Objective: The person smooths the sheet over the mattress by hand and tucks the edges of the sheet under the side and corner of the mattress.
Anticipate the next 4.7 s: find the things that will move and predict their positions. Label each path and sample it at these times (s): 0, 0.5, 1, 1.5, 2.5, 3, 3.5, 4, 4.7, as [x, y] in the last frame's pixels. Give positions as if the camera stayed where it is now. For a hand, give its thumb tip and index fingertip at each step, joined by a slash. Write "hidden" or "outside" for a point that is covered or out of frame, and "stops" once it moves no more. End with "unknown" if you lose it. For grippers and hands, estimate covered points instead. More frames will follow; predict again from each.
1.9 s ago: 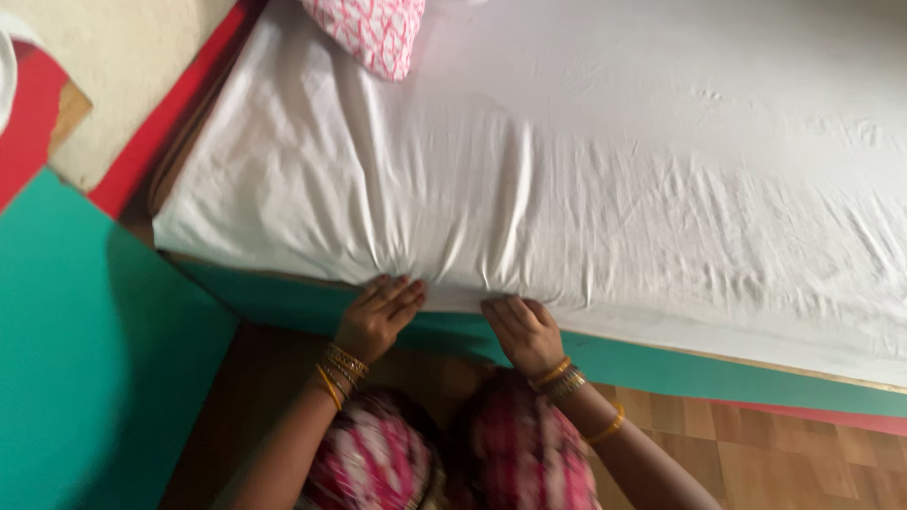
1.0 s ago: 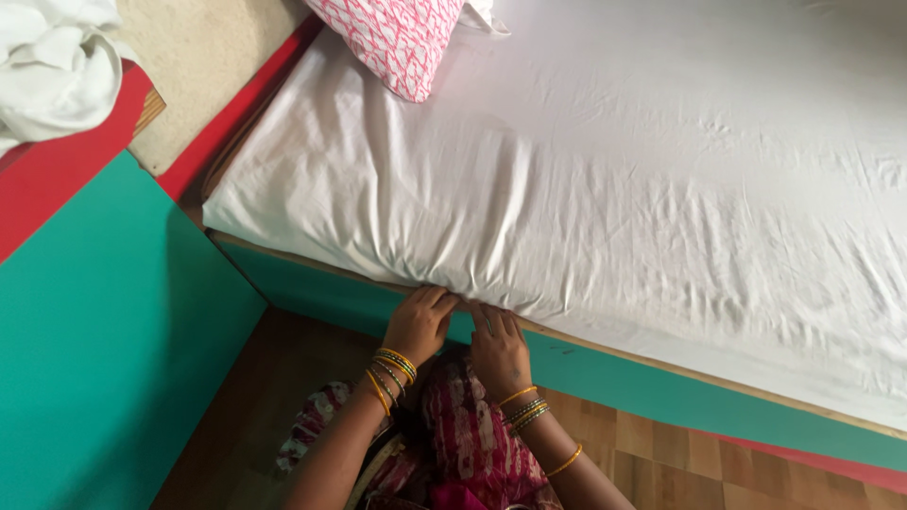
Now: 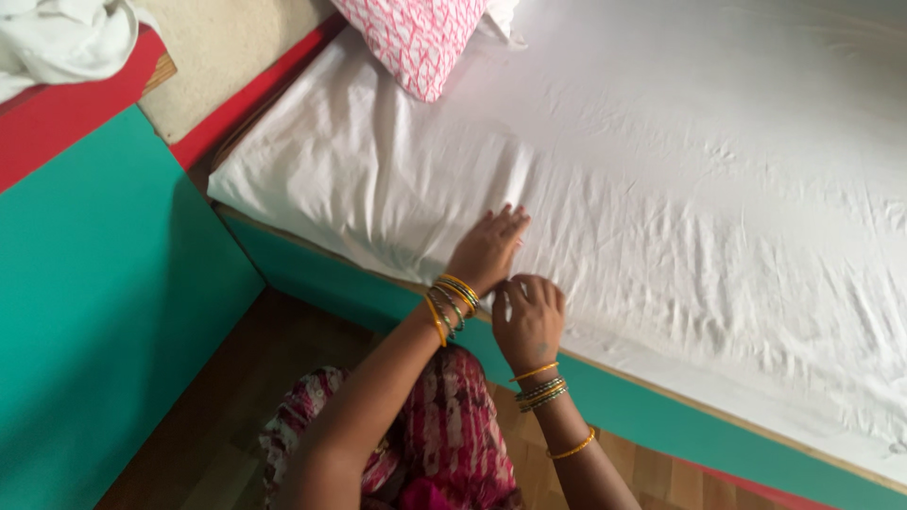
white bed sheet: [609, 184] [607, 174] [586, 179] [543, 162] [488, 164] [478, 163] [480, 163] stops
left hand: [509, 233]/[526, 217] [404, 207]/[394, 178] [403, 210]/[396, 181] [268, 190]/[255, 165] [212, 218]/[215, 218] [211, 220]/[217, 223] [211, 197]/[217, 200] [210, 197]/[210, 202] [221, 199]/[214, 202]
right hand: [501, 293]/[504, 291] [506, 302]/[519, 277] [504, 300]/[516, 279] [504, 289]/[514, 273] [348, 276]/[336, 227] [323, 272]/[304, 250] [317, 270]/[303, 256] [339, 298]/[327, 276] [340, 296]/[332, 280]

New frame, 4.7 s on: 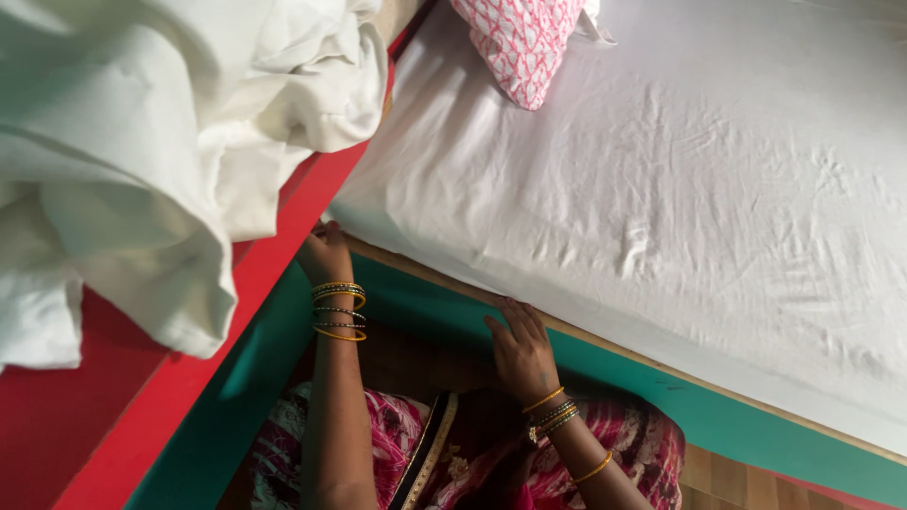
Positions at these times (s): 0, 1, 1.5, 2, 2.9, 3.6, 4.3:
white bed sheet: [680, 191] [676, 192] [680, 187] [685, 180] [688, 171] [680, 171] [671, 175]
left hand: [333, 221]/[326, 224] [328, 229]/[329, 234] [323, 221]/[332, 230] [342, 228]/[366, 243] [414, 264]/[418, 271] [437, 274]/[438, 291] [521, 315]/[545, 305]
right hand: [499, 334]/[489, 317] [500, 330]/[493, 320] [500, 334]/[494, 317] [527, 316]/[521, 320] [524, 312]/[510, 335] [542, 337]/[553, 323] [562, 332]/[553, 313]

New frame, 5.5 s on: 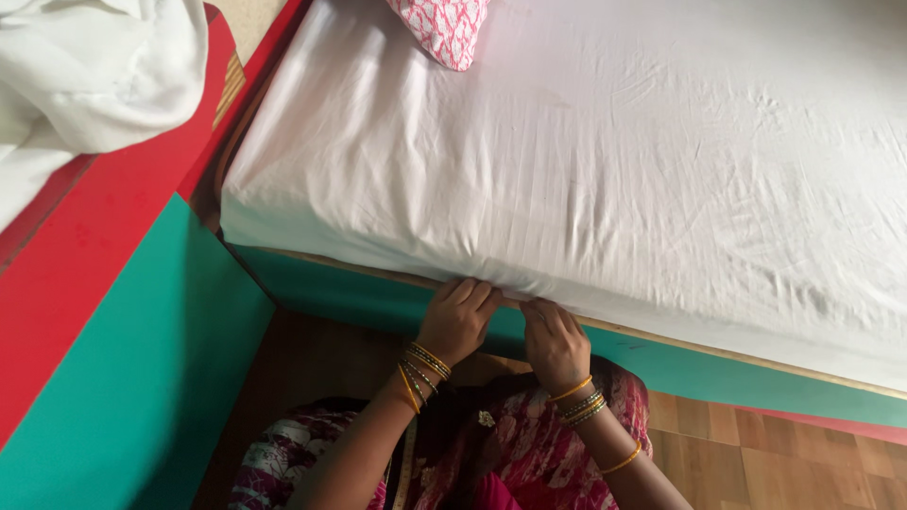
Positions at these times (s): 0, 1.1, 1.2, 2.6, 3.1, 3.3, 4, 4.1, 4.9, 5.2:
white bed sheet: [616, 142] [614, 135] [616, 137] [616, 142] [610, 140] [607, 137] [595, 140] [594, 140] [588, 135] [622, 141]
left hand: [490, 309]/[496, 295] [489, 304]/[500, 290] [490, 305]/[496, 290] [484, 315]/[494, 289] [500, 316]/[514, 289] [496, 312]/[511, 287] [531, 322]/[544, 303] [528, 323]/[543, 300] [516, 319]/[530, 302] [534, 323]/[545, 311]
right hand: [531, 314]/[524, 301] [513, 319]/[519, 296] [521, 318]/[524, 297] [537, 328]/[548, 296] [522, 322]/[534, 294] [517, 324]/[532, 291] [548, 327]/[562, 296] [545, 327]/[558, 295] [537, 335]/[541, 298] [571, 326]/[570, 313]

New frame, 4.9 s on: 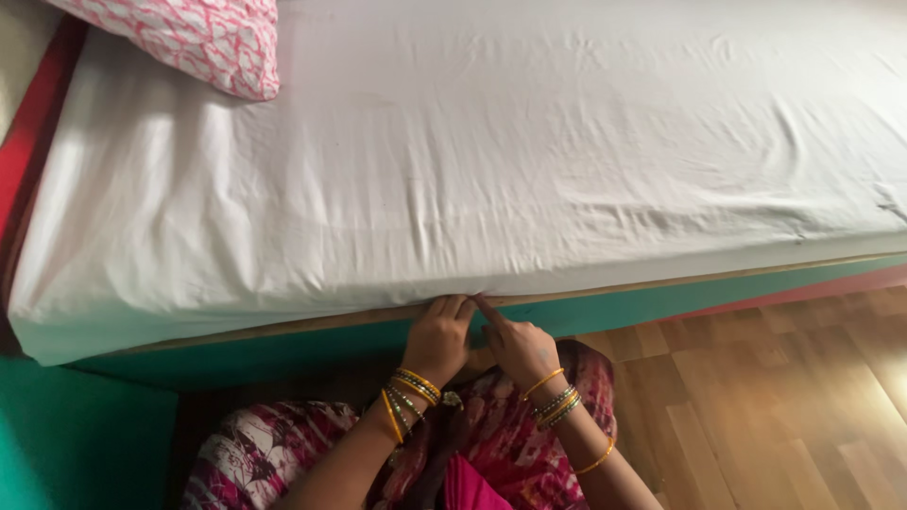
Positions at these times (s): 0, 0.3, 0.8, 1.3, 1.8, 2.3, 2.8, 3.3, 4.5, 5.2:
white bed sheet: [475, 127] [504, 125] [571, 135] [549, 130] [558, 145] [591, 158] [579, 144] [567, 145] [579, 125] [610, 124]
left hand: [464, 323]/[472, 302] [480, 322]/[487, 307] [452, 237]/[438, 205] [442, 252]/[434, 221] [441, 256]/[432, 226] [446, 266]/[419, 225] [351, 260]/[337, 230] [234, 292]/[230, 268] [487, 219]/[485, 191] [629, 222]/[628, 195]
right hand: [489, 331]/[482, 294] [514, 314]/[510, 301] [459, 250]/[448, 223] [515, 252]/[535, 214] [624, 250]/[645, 222] [403, 250]/[398, 218] [399, 256]/[389, 226] [394, 263]/[393, 231] [491, 239]/[501, 204] [681, 205]/[696, 184]

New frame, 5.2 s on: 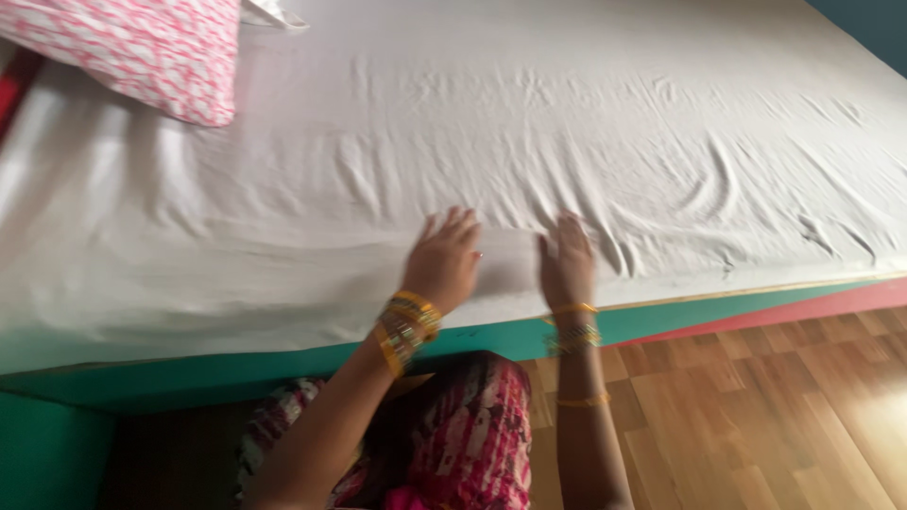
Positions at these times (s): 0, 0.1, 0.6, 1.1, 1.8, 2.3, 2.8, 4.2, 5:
white bed sheet: [461, 156] [468, 158] [497, 161] [507, 170] [499, 164] [500, 160] [494, 163] [432, 162] [513, 166]
left hand: [476, 252]/[477, 225] [514, 240]/[520, 217] [526, 258]/[520, 222] [578, 251]/[580, 217] [588, 276]/[592, 241] [588, 280]/[592, 242] [588, 298]/[590, 240] [571, 309]/[579, 253] [544, 309]/[551, 267]
right hand: [541, 235]/[560, 214] [526, 231]/[543, 206] [603, 256]/[618, 233] [618, 234]/[646, 217] [675, 251]/[688, 234] [617, 249]/[610, 234] [627, 263]/[619, 241] [604, 271]/[608, 247] [573, 285]/[580, 261]

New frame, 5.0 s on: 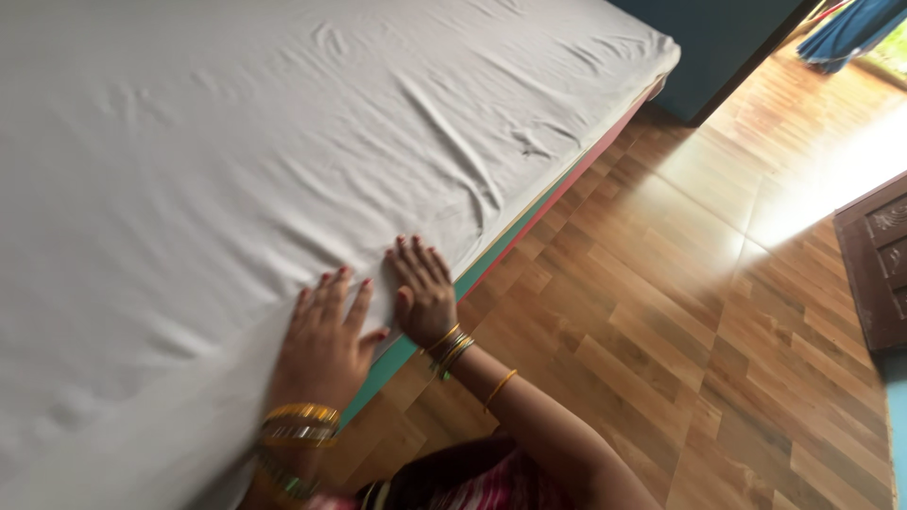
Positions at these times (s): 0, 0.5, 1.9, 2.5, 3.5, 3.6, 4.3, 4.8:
white bed sheet: [241, 170] [347, 159] [427, 116] [405, 119] [313, 117] [309, 120] [341, 134] [377, 118]
left hand: [385, 331]/[366, 277] [338, 388]/[315, 320] [480, 254]/[453, 208] [492, 255]/[464, 208] [539, 220]/[505, 187] [559, 202]/[542, 161] [538, 200]/[529, 161] [542, 201]/[530, 166]
right hand: [401, 283]/[392, 249] [391, 334]/[394, 264] [517, 187]/[510, 174] [568, 154]/[555, 147] [547, 145]/[558, 129] [549, 146]/[559, 129] [545, 148]/[554, 131] [545, 154]/[554, 133]

